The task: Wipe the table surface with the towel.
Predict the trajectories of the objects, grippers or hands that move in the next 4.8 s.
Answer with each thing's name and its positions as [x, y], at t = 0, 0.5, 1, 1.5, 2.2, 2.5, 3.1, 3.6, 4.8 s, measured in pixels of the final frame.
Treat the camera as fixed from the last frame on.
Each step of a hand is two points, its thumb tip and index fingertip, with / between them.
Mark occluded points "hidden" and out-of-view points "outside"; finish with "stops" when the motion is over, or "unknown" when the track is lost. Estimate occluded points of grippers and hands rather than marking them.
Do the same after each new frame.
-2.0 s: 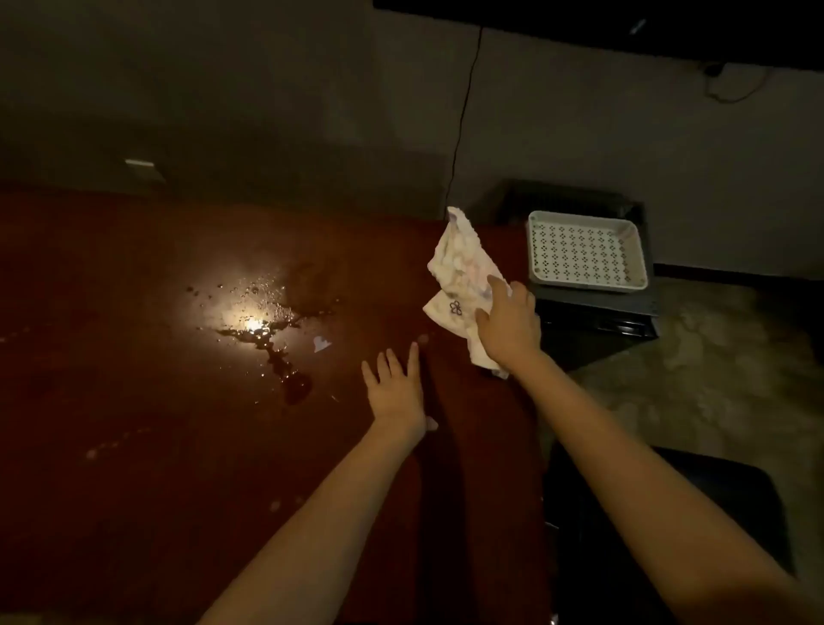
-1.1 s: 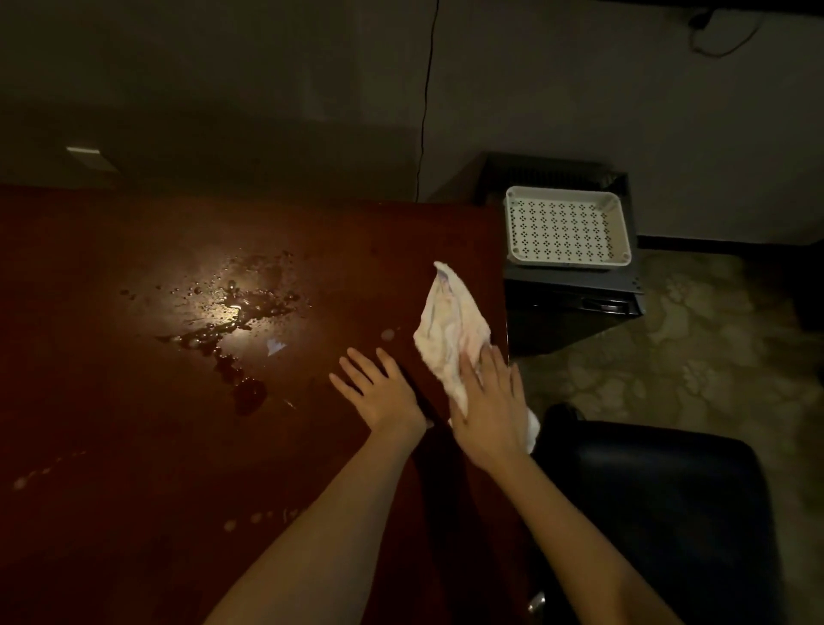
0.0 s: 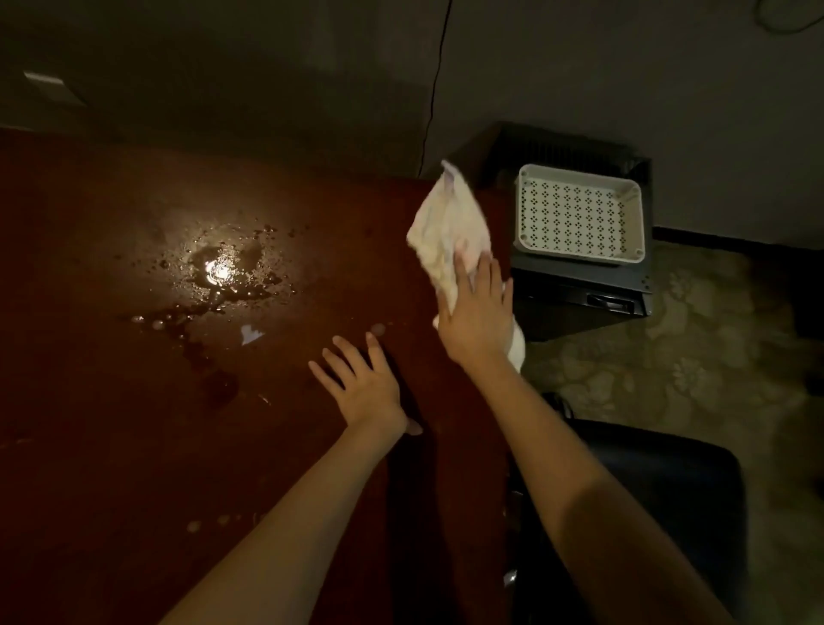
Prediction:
white towel: [460, 258] [415, 284] [383, 215] [347, 347] [349, 313] [352, 227] [333, 259] [389, 249] [429, 332]
left hand: [421, 430]/[360, 331] [411, 408]/[358, 337] [329, 371]/[295, 326] [310, 382]/[295, 328] [357, 361]/[343, 303] [353, 273]/[343, 213] [320, 305]/[320, 248] [375, 295]/[381, 241] [433, 332]/[413, 307]
right hand: [442, 299]/[466, 251] [402, 330]/[412, 281] [365, 243]/[380, 200] [344, 410]/[342, 342] [364, 370]/[353, 309] [355, 277]/[352, 214] [342, 304]/[330, 251] [410, 282]/[388, 234] [436, 347]/[431, 312]

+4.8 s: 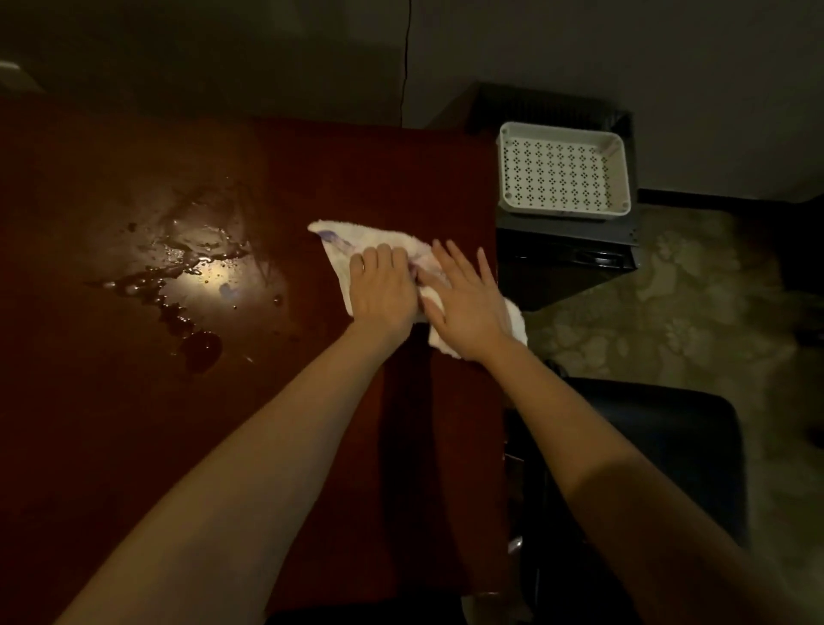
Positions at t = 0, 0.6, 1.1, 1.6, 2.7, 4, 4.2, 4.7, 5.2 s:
white towel: [415, 281] [418, 314] [416, 443] [423, 368] [431, 536] [342, 543] [328, 476] [311, 367] [247, 512]
left hand: [419, 281]/[397, 258] [417, 327]/[396, 306] [409, 439]/[394, 430] [411, 365]/[397, 354] [421, 530]/[408, 512] [331, 535]/[322, 497] [327, 475]/[297, 428] [301, 360]/[279, 326] [235, 496]/[226, 460]
right hand: [423, 293]/[416, 262] [423, 330]/[416, 296] [420, 455]/[414, 413] [429, 379]/[422, 346] [427, 560]/[437, 523] [337, 545]/[343, 510] [321, 480]/[322, 449] [302, 364]/[302, 344] [237, 515]/[246, 481]

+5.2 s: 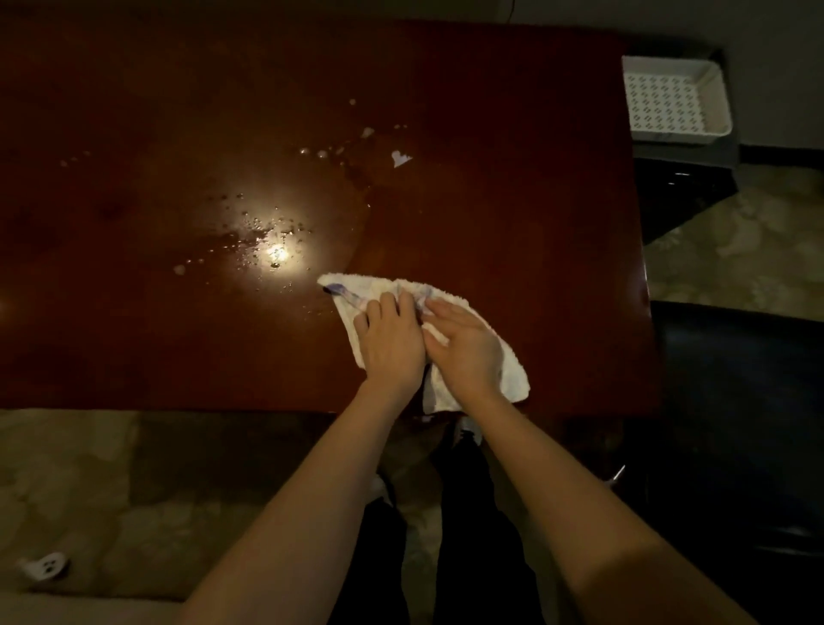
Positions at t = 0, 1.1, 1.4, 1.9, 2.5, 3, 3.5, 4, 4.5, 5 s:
white towel: [425, 332] [388, 310] [389, 269] [375, 333] [333, 392] [358, 331] [384, 216] [386, 126] [397, 210] [394, 227]
left hand: [413, 320]/[403, 293] [370, 296]/[358, 276] [381, 259]/[359, 234] [365, 319]/[348, 294] [326, 374]/[311, 348] [353, 330]/[332, 309] [371, 221]/[356, 203] [367, 118]/[353, 104] [385, 209]/[373, 193] [378, 217]/[376, 207]
right hand: [421, 329]/[425, 305] [375, 299]/[381, 287] [375, 258]/[379, 245] [362, 323]/[364, 306] [323, 385]/[327, 370] [342, 320]/[348, 308] [373, 200]/[375, 191] [369, 98]/[372, 105] [395, 197]/[393, 183] [427, 245]/[432, 203]

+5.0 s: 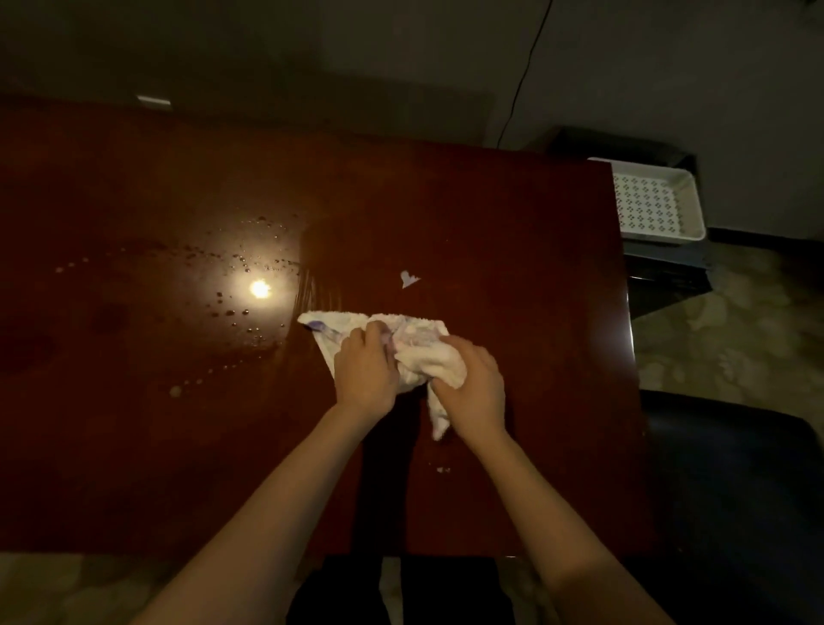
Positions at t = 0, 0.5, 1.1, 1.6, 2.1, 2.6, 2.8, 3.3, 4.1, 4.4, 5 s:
white towel: [402, 354] [420, 375] [423, 367] [416, 272] [417, 187] [420, 149] [413, 175] [381, 251] [364, 162] [363, 136] [339, 204]
left hand: [386, 343]/[383, 330] [405, 348]/[393, 341] [410, 364]/[400, 355] [405, 265]/[395, 264] [401, 171]/[395, 176] [407, 126]/[402, 121] [398, 173]/[396, 153] [370, 240]/[365, 239] [338, 151]/[340, 154] [342, 97]/[342, 114] [319, 202]/[322, 199]
right hand: [434, 378]/[440, 335] [432, 389]/[439, 328] [416, 355]/[432, 360] [412, 259]/[420, 264] [411, 169]/[417, 176] [415, 124]/[420, 132] [412, 157]/[416, 163] [379, 236]/[386, 243] [349, 137]/[362, 150] [362, 90]/[366, 108] [336, 192]/[343, 181]

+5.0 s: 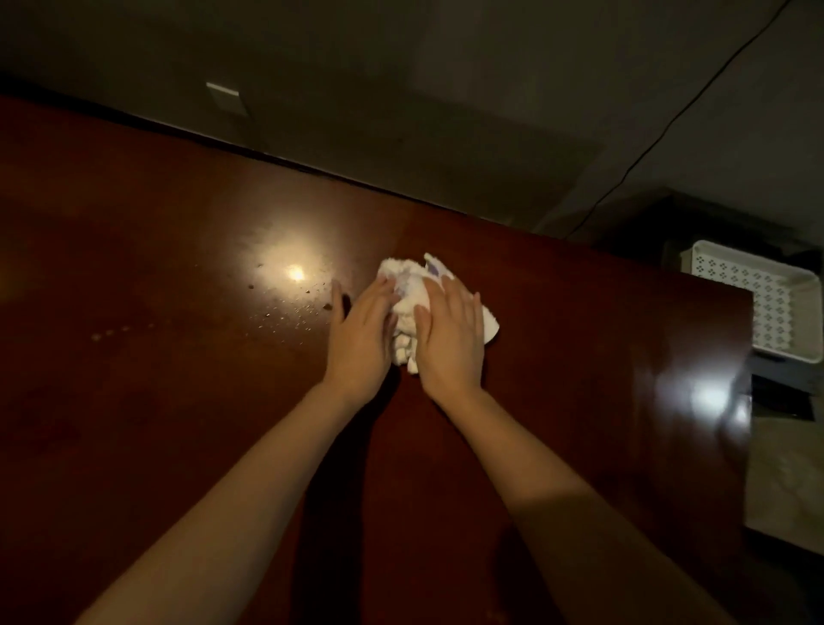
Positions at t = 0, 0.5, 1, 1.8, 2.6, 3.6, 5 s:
white towel: [420, 309] [383, 380] [375, 270] [355, 271] [317, 278] [287, 281] [311, 213]
left hand: [397, 309]/[399, 295] [362, 378]/[366, 365] [348, 253]/[355, 259] [328, 255]/[337, 254] [292, 259]/[298, 257] [255, 266]/[264, 264] [279, 187]/[287, 183]
right hand: [421, 302]/[428, 276] [379, 372]/[398, 340] [374, 256]/[389, 228] [355, 261]/[372, 235] [314, 268]/[325, 238] [282, 272]/[291, 242] [300, 195]/[305, 169]

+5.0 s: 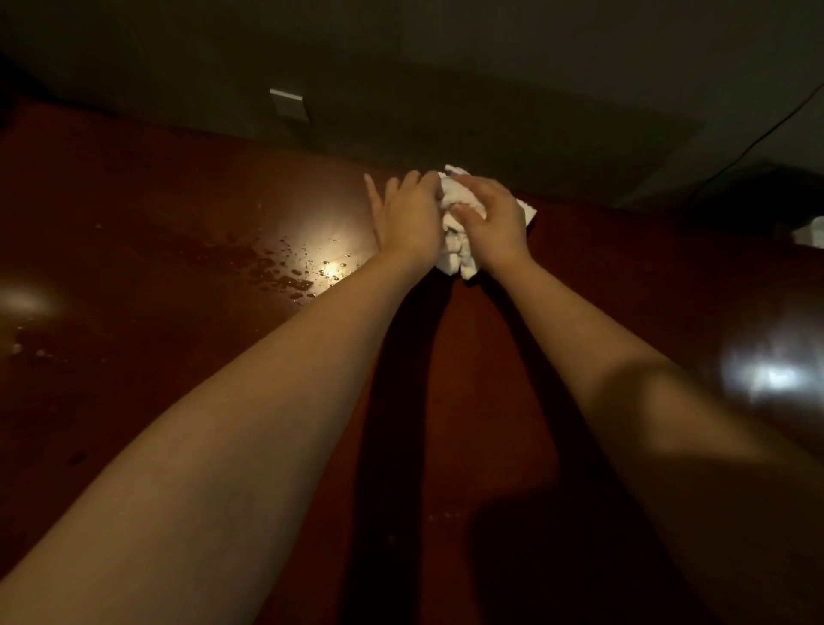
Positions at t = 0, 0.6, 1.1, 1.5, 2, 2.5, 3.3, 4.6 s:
white towel: [463, 220] [483, 363] [502, 577] [506, 560] [530, 393] [539, 352] [521, 583] [536, 437]
left hand: [434, 196]/[438, 191] [454, 347]/[455, 344] [469, 561]/[466, 557] [469, 542]/[468, 544] [497, 370]/[500, 358] [506, 329]/[515, 319] [490, 574]/[494, 566] [502, 415]/[514, 409]
right hand: [453, 203]/[453, 174] [477, 352]/[475, 318] [497, 583]/[491, 533] [494, 552]/[491, 512] [519, 387]/[519, 349] [529, 340]/[533, 307] [511, 572]/[513, 529] [527, 421]/[530, 388]

